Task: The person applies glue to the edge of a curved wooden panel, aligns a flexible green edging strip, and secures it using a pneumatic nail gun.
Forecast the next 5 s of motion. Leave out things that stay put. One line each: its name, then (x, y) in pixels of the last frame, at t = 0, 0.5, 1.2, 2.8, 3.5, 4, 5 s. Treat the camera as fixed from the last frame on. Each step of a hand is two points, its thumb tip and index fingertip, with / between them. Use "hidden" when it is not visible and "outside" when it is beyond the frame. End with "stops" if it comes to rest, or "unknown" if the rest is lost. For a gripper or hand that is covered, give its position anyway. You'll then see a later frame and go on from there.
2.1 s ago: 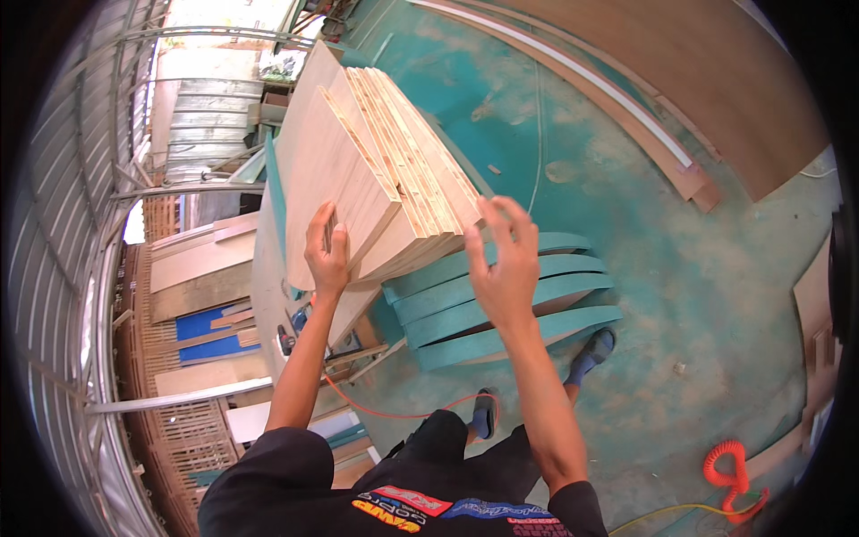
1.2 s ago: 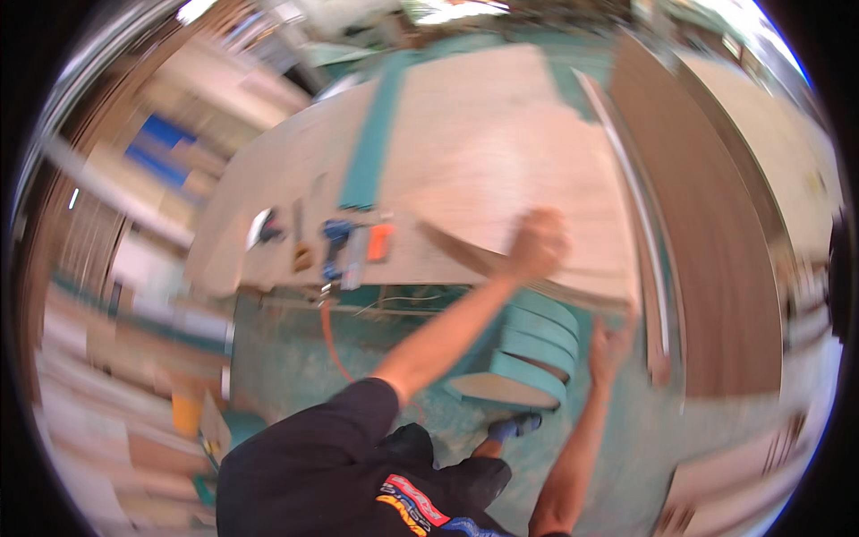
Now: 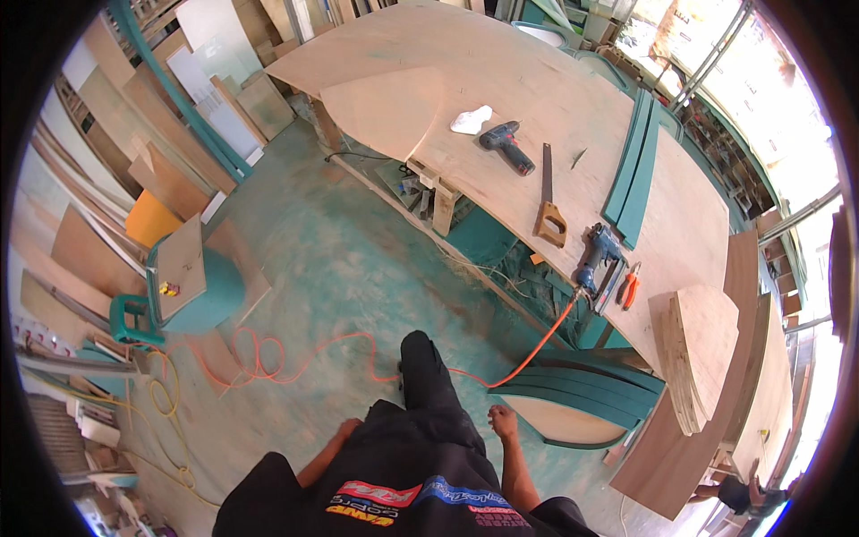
curved triangular plywood panel: (388, 110) (388, 110) (399, 91) (382, 52) (441, 18) (449, 23) (443, 16)
white plastic glue pouch: (470, 121) (470, 121) (470, 121) (470, 121) (487, 124) outside outside
left hand: (368, 427)/(367, 425) (329, 211)/(331, 220) (385, 137)/(369, 150) (325, 37)/(331, 46) outside outside outside
right hand: (492, 409)/(489, 409) (533, 264)/(530, 265) (607, 223)/(628, 227) (429, 157)/(453, 152) (493, 127)/(501, 129) outside outside

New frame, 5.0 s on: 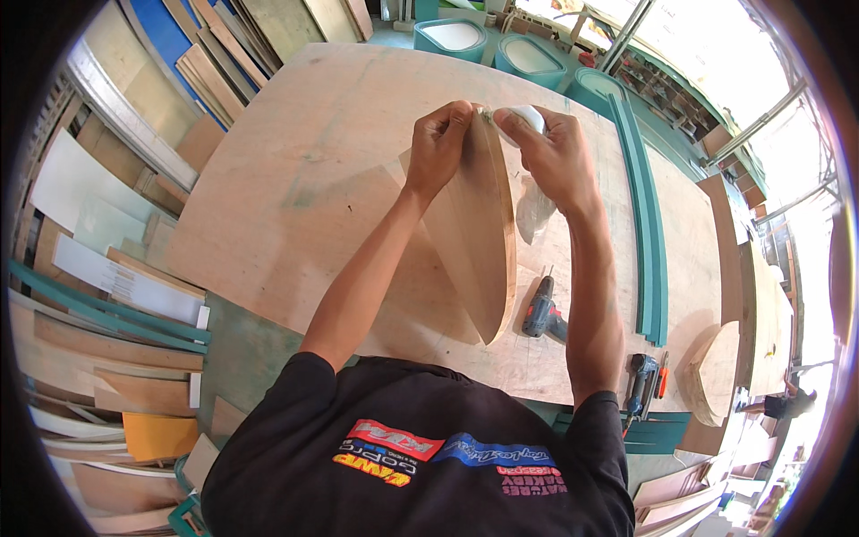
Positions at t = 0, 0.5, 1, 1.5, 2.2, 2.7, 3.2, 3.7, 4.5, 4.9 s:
curved triangular plywood panel: (472, 226) (465, 219) (473, 228) (471, 220) (454, 207) (444, 204) (444, 198) (442, 199) (439, 202) (424, 197)
white plastic glue pouch: (525, 145) (529, 226) (532, 156) (531, 182) (522, 251) (517, 274) (517, 293) (514, 318) (506, 349) (583, 363)
left hand: (467, 105)/(485, 116) (446, 95)/(459, 117) (465, 102)/(483, 112) (455, 94)/(471, 112) (422, 75)/(446, 86) (414, 54)/(433, 66) (422, 46)/(431, 53) (416, 42)/(433, 53) (412, 40)/(427, 51) (379, 57)/(399, 69)
right hand: (502, 115)/(504, 131) (509, 204)/(506, 209) (512, 132)/(509, 144) (516, 169)/(512, 178) (511, 238)/(504, 241) (505, 263)/(499, 264) (506, 283)/(500, 284) (505, 308)/(500, 308) (499, 339)/(496, 342) (578, 357)/(585, 354)

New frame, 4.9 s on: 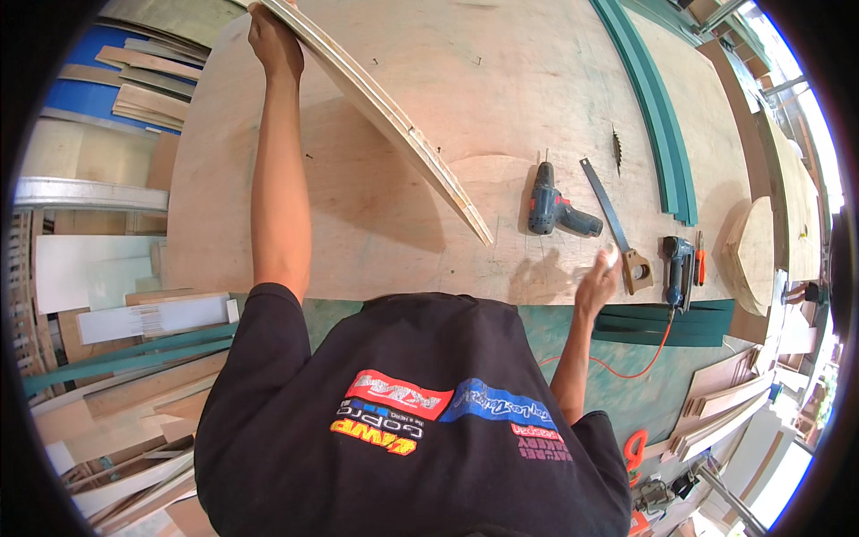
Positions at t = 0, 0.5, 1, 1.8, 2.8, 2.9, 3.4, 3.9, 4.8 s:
curved triangular plywood panel: (376, 115) (344, 158) (333, 178) (353, 213) (381, 194) (384, 194) (392, 193) (375, 195) (375, 195)
white plastic glue pouch: (607, 258) (611, 257) (596, 110) (567, 119) stops
flexible green edging strip: (646, 103) (646, 103) (646, 103) (646, 103) (646, 103) (646, 103) (646, 103) (666, 99) (667, 86)
left hand: (251, 8)/(285, 7) (220, 92)/(240, 79) (191, 152)/(217, 131) (256, 234)/(254, 232) (295, 221)/(289, 223) (294, 219)/(288, 222) (287, 228)/(277, 224) (345, 281)/(342, 277) (452, 292)/(446, 286)
right hand: (600, 251)/(607, 245) (599, 247)/(610, 249) (594, 111)/(611, 107) (462, 248)/(466, 247) (476, 224)/(487, 223) (477, 225)/(488, 224) (510, 250)/(519, 241) (658, 200)/(670, 205) (639, 170)/(648, 174)

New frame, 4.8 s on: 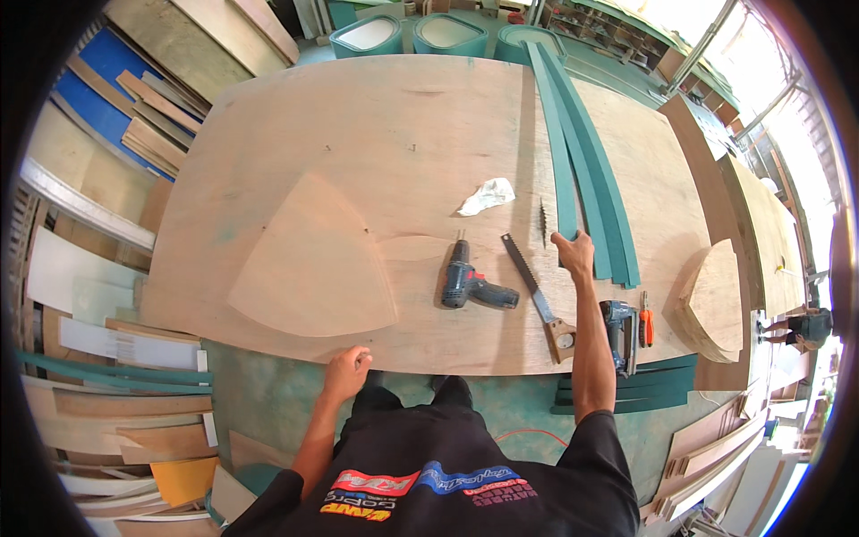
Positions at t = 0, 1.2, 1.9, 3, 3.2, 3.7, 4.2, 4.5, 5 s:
flexible green edging strip: (557, 145) (268, 340) (281, 343) (279, 349) (282, 352) (266, 363) (264, 344) (270, 335) (285, 363)
left hand: (367, 358)/(364, 352) (235, 321)/(223, 322) (220, 337)/(222, 343) (216, 352)/(216, 359) (218, 358)/(217, 364) (212, 364)/(211, 368) (201, 328)/(209, 328) (215, 325)/(219, 328) (221, 372)/(224, 375)
right hand: (557, 237)/(571, 240) (412, 383)/(423, 372) (407, 339)/(425, 331) (400, 325)/(412, 320) (400, 326)/(410, 320) (409, 345)/(415, 338) (412, 341)/(419, 330) (410, 332)/(419, 329) (404, 326)/(414, 321)

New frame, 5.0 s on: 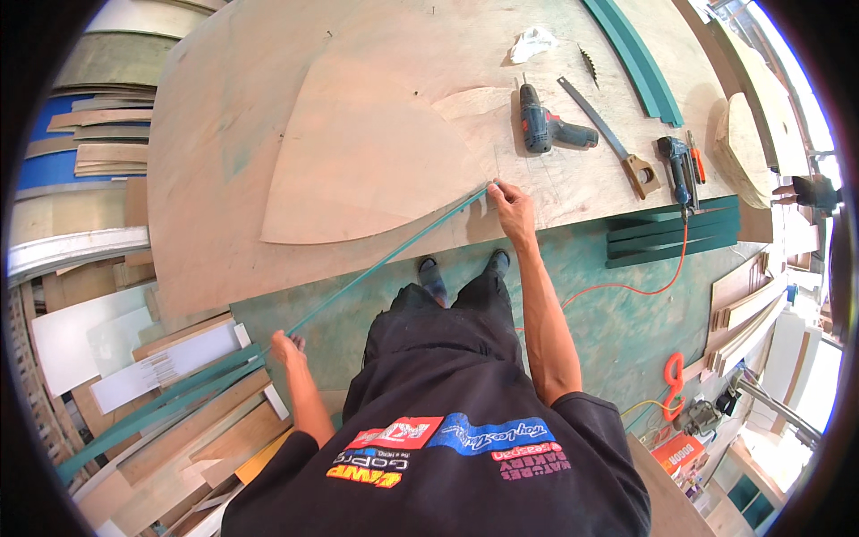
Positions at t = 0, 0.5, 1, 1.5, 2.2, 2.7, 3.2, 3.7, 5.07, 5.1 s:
blue pneumatic nail gun: (676, 169) (676, 169) (676, 169) (676, 169) (676, 169) (676, 169) (676, 169) (676, 169) (697, 190) (695, 201)
left hand: (278, 330)/(282, 332) (288, 340)/(294, 342) (282, 335)/(288, 338) (271, 321)/(277, 325) (256, 317)/(252, 340) (467, 202)/(465, 176) (458, 201)/(463, 186) stops
right hand: (492, 186)/(496, 181) (494, 187)/(490, 187) (491, 186)/(488, 185) (488, 184)/(484, 187) (483, 183)/(479, 183) (478, 182)/(475, 183) (478, 189)/(474, 183) (477, 192)/(470, 186) (693, 192)/(693, 190) (688, 201)/(686, 200)

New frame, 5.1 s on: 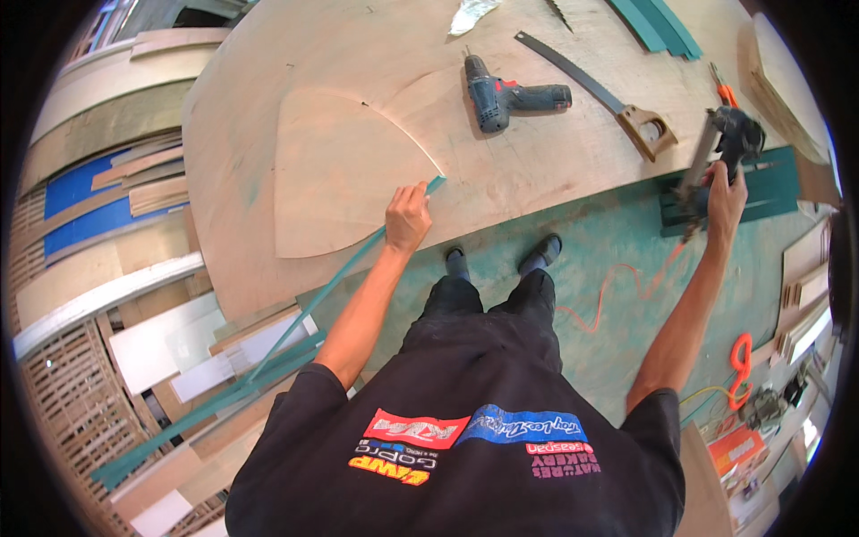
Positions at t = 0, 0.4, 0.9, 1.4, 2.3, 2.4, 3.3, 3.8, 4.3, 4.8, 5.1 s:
flexible green edging strip: (330, 283) (435, 183) (435, 182) (432, 182) (432, 182) (432, 180) (408, 198) (407, 201) (407, 198) (405, 199) (381, 221)
blue pneumatic nail gun: (721, 158) (493, 244) (458, 235) (458, 234) (455, 235) (456, 234) (448, 238) stops
left hand: (425, 202)/(425, 185) (431, 195)/(429, 184) (429, 193)/(428, 186) (428, 193)/(425, 187) (428, 192)/(425, 185) (427, 191)/(426, 183) (391, 222)/(394, 203) (398, 217)/(400, 198) (396, 217)/(398, 197) (394, 216)/(397, 194) (378, 228)/(381, 200)
right hand: (714, 160)/(714, 157) (503, 238)/(491, 236) (462, 230)/(457, 232) (459, 229)/(451, 228) (456, 229)/(450, 236) (459, 229)/(451, 235) (454, 234)/(444, 232) (456, 231)/(448, 228) (452, 232)/(443, 232) (450, 234)/(439, 234) (449, 238)/(439, 238)

